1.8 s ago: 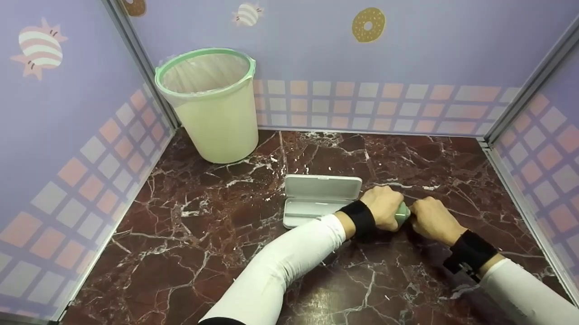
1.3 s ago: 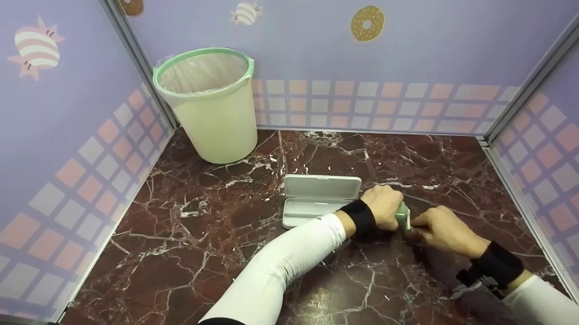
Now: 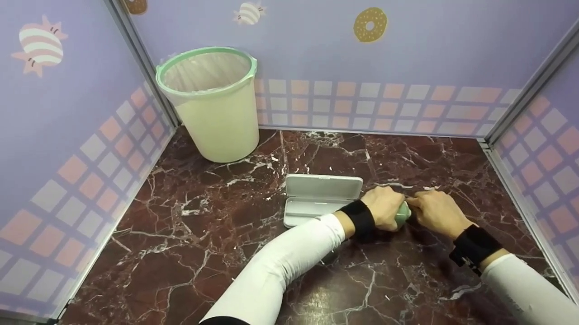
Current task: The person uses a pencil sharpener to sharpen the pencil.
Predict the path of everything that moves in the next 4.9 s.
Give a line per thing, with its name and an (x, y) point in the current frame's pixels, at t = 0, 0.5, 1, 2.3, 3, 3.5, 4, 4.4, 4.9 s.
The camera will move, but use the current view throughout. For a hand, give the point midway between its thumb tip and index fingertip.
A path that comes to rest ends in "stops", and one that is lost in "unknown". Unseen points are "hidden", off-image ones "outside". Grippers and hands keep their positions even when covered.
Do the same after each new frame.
right hand: (409, 204) (411, 214) (410, 228) (417, 198) (410, 228) (414, 230) (418, 199) (410, 206) (412, 224)

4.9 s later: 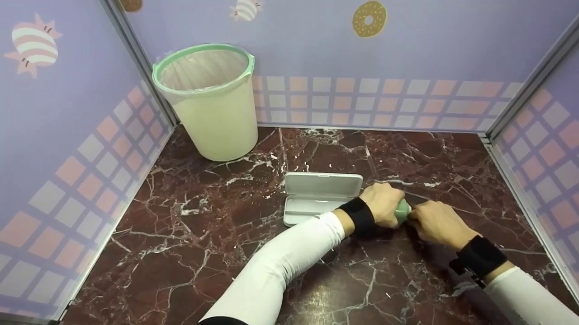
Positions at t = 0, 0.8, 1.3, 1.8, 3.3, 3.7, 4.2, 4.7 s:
green hand-crank pencil sharpener: (402, 210) (401, 211) (401, 211) (402, 212) (381, 208) stops
left hand: (390, 209) (390, 209) (391, 210) (392, 208) (363, 204) (354, 205) stops
right hand: (413, 221) (419, 201) (414, 216) (410, 218) (371, 205) stops

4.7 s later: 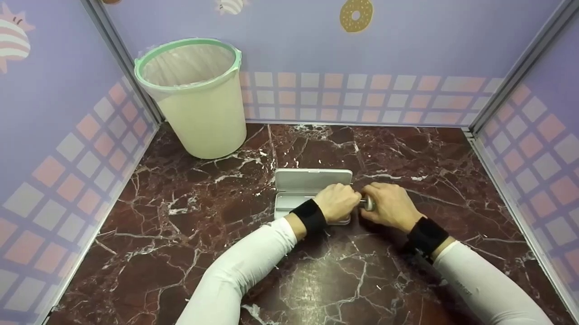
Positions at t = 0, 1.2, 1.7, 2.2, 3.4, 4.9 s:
short dark pencil: (362, 201) (359, 201) (357, 201) (335, 196) (311, 185) (313, 197)
left hand: (345, 200) (342, 201) (340, 200) (326, 198) (307, 191) (302, 196)

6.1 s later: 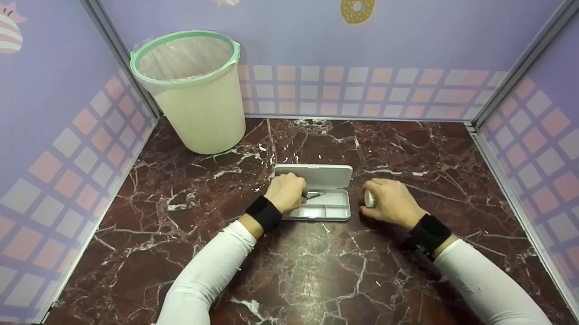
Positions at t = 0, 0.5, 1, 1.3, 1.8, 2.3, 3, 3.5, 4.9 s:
green hand-crank pencil sharpener: (371, 199) (372, 200) (370, 199) (373, 200) (378, 199) (381, 194) (381, 171) stops
left hand: (302, 195) (305, 194) (318, 201) (326, 203) (326, 204) (336, 195) (358, 181) stops
right hand: (360, 197) (359, 196) (361, 195) (365, 196) (369, 198) (369, 192) (373, 168) (370, 169) (366, 170)

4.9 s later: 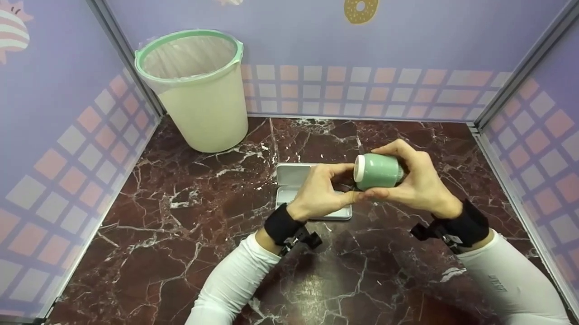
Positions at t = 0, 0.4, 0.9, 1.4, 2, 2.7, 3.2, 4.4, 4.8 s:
translucent shavings drawer: (356, 184) (356, 184) (351, 184) (343, 178) (315, 160) (267, 115) (230, 86) (180, 51) (181, 50)
left hand: (364, 179) (363, 180) (354, 180) (340, 173) (314, 154) (264, 113) (227, 82) (177, 47) (173, 49)

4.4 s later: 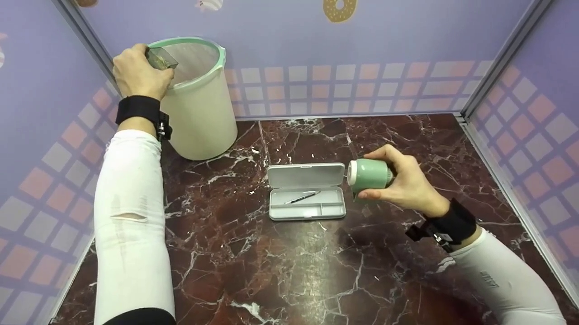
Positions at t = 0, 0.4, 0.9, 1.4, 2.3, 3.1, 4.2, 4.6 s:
translucent shavings drawer: (161, 60) (162, 59) (170, 61) hidden hidden (168, 59) (184, 62) (197, 66)
left hand: (158, 56) (154, 59) (157, 57) (170, 55) (173, 43) (156, 62) (179, 60) (197, 66)

